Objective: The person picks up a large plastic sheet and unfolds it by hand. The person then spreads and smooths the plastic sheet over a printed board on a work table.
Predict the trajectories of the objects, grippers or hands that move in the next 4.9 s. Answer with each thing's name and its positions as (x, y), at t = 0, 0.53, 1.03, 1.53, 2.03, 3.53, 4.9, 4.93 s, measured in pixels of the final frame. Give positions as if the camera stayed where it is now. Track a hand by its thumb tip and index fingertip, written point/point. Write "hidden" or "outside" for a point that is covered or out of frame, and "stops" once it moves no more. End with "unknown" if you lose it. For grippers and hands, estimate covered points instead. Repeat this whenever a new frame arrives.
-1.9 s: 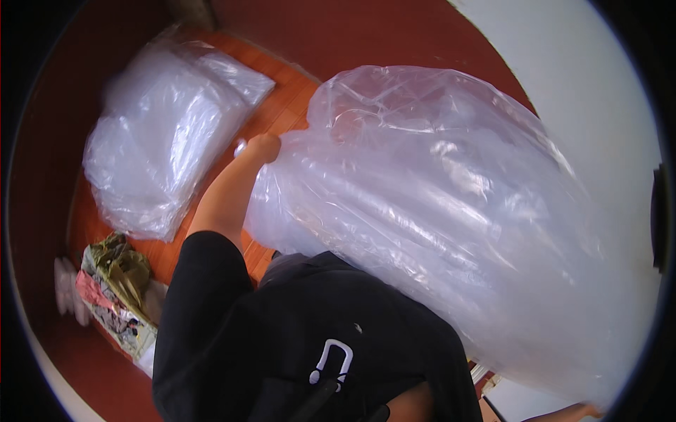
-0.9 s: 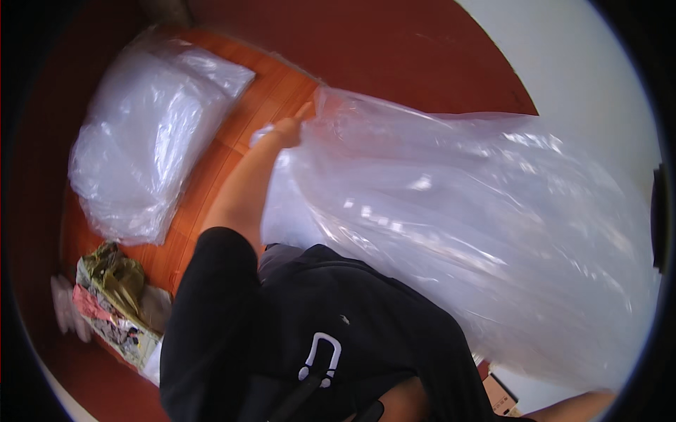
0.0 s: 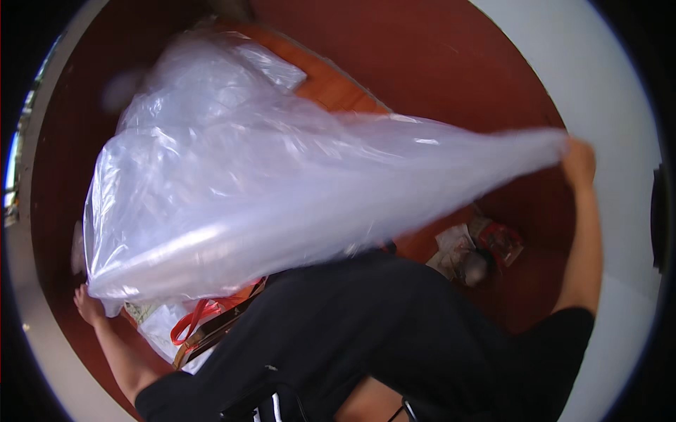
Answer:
large translucent plastic bag: (285, 200) (217, 223) (290, 164) (197, 144) (107, 62) (158, 190) hidden hidden
left hand: (84, 296)/(82, 288) (92, 307)/(91, 295) (181, 120)/(186, 112) (143, 177)/(144, 173) (54, 167)/(52, 163) (387, 182)/(392, 180) (383, 388)/(386, 389) (376, 392)/(380, 394)
right hand: (553, 149)/(564, 144) (301, 209)/(304, 208) (409, 154)/(413, 148) (263, 5)/(260, 15) outside (252, 203)/(253, 199) (292, 349)/(289, 344) (289, 354)/(286, 348)

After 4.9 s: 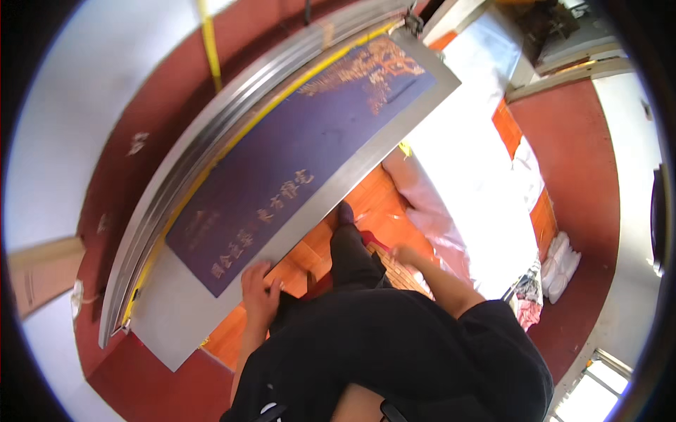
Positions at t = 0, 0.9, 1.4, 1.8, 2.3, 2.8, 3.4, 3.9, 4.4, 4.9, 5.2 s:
clear plastic sheet: (465, 179) (465, 179) (445, 173) (448, 176) (423, 185) (331, 191) (250, 269) (259, 255) (308, 193) (300, 184) (303, 186)
clear plastic sheet: hidden hidden hidden hidden hidden hidden hidden hidden (478, 206) (478, 206) (483, 219)
left hand: (277, 281)/(267, 267) (329, 211)/(326, 174) (325, 188)/(328, 160) (410, 218)/(410, 184) (360, 283)/(356, 278) (148, 349)/(140, 335) (167, 338)/(150, 335) (225, 296)/(201, 286) (196, 314)/(179, 304) (178, 308)/(163, 296) (177, 302)/(168, 293)
right hand: (387, 255)/(388, 257) (418, 148)/(420, 141) (424, 155)/(428, 154) (409, 200)/(403, 198) (501, 106)/(504, 104) (395, 91)/(405, 66) (360, 93)/(356, 69) (396, 81)/(390, 63) (476, 219)/(480, 213) (471, 237)/(472, 235) (484, 242)/(488, 240)

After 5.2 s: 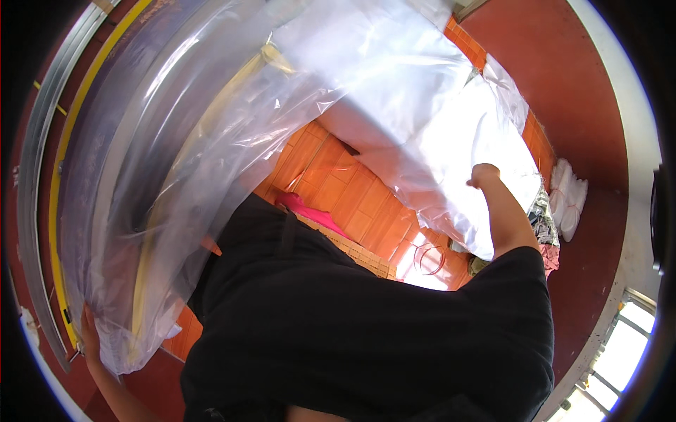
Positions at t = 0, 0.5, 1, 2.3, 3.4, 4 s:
clear plastic sheet: (195, 158) (88, 254) (88, 254) hidden hidden hidden
clear plastic sheet: (459, 153) (345, 111) (159, 264) (152, 277) (149, 198) (162, 205)
left hand: (86, 310)/(84, 303) (275, 207)/(259, 153) (111, 383)/(100, 360) (87, 327)/(94, 333) (104, 361)/(105, 363) (106, 368)/(108, 370)
right hand: (465, 181)/(470, 178) (149, 90)/(174, 72) (178, 168)/(191, 163) (104, 156)/(108, 147) (176, 15)/outside (198, 43)/(198, 13)

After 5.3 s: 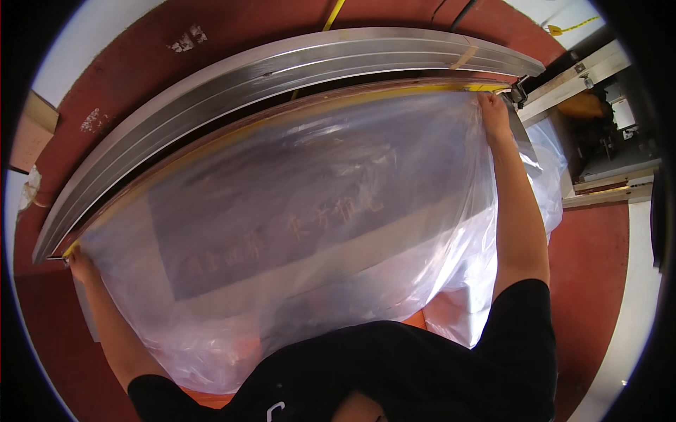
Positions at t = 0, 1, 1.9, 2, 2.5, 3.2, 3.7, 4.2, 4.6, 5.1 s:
clear plastic sheet: (312, 227) (295, 215) (352, 249) (358, 252) (326, 284) (267, 278) (236, 282) (221, 306) (335, 268) (328, 249)
left hand: (72, 247)/(73, 242) (74, 245)/(77, 246) (388, 119)/(367, 121) (410, 122)/(399, 129) (71, 345)/(73, 342) (87, 279)/(86, 280) (88, 275)/(87, 278) (90, 271)/(90, 273) (87, 269)/(86, 270) (87, 282)/(85, 282)
right hand: (478, 92)/(475, 98) (480, 81)/(470, 86) (433, 109)/(425, 124) (429, 110)/(421, 126) (354, 216)/(363, 200) (500, 145)/(502, 128) (211, 298)/(204, 277) (399, 332)/(405, 329) (606, 177)/(614, 153) (443, 151)/(450, 119)

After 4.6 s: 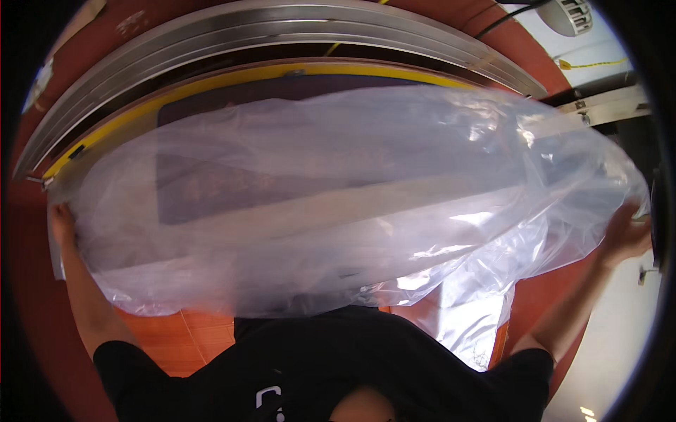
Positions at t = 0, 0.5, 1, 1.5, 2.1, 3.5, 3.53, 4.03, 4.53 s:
clear plastic sheet: (349, 206) (322, 209) (326, 219) (306, 184) (276, 187) (375, 208) (376, 208) (319, 224) (329, 213)
left hand: (60, 203)/(59, 205) (56, 218)/(54, 220) (35, 251)/(40, 246) (48, 174)/(48, 177) (60, 171)/(55, 177) (296, 130)/(284, 140) (259, 142)/(247, 153) (54, 224)/(52, 227) (70, 193)/(70, 188)
right hand: (588, 185)/(596, 167) (444, 138)/(455, 114) (452, 118)/(453, 118) (470, 106)/(469, 114) (474, 89)/(473, 94) (448, 112)/(452, 114) (456, 116)/(462, 118) (474, 149)/(485, 136) (497, 169)/(507, 160)

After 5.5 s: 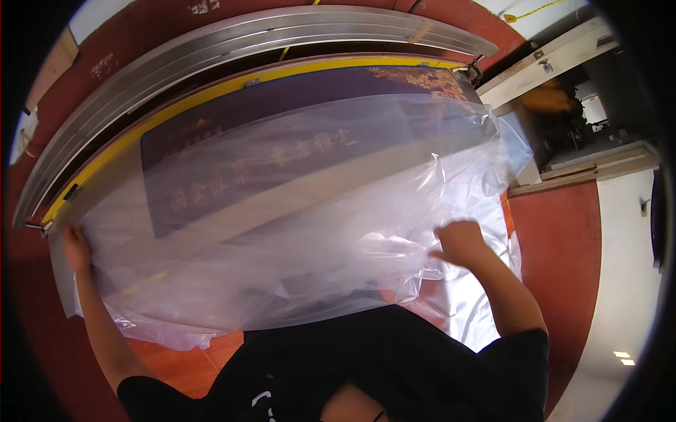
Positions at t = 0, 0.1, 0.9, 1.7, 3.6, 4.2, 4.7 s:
clear plastic sheet: (296, 222) (293, 224) (292, 215) (255, 183) (309, 201) (304, 207) (298, 200)
left hand: (73, 226)/(72, 227) (73, 229)/(71, 230) (45, 274)/(49, 270) (64, 198)/(63, 209) (83, 237)/(76, 224) (70, 206)/(64, 198) (61, 232)/(55, 227)
right hand: (432, 234)/(441, 226) (408, 184)/(416, 161) (397, 92)/(404, 92) (397, 56)/(401, 67) (353, 124)/(360, 108) (452, 125)/(462, 118) (481, 147)/(491, 136)

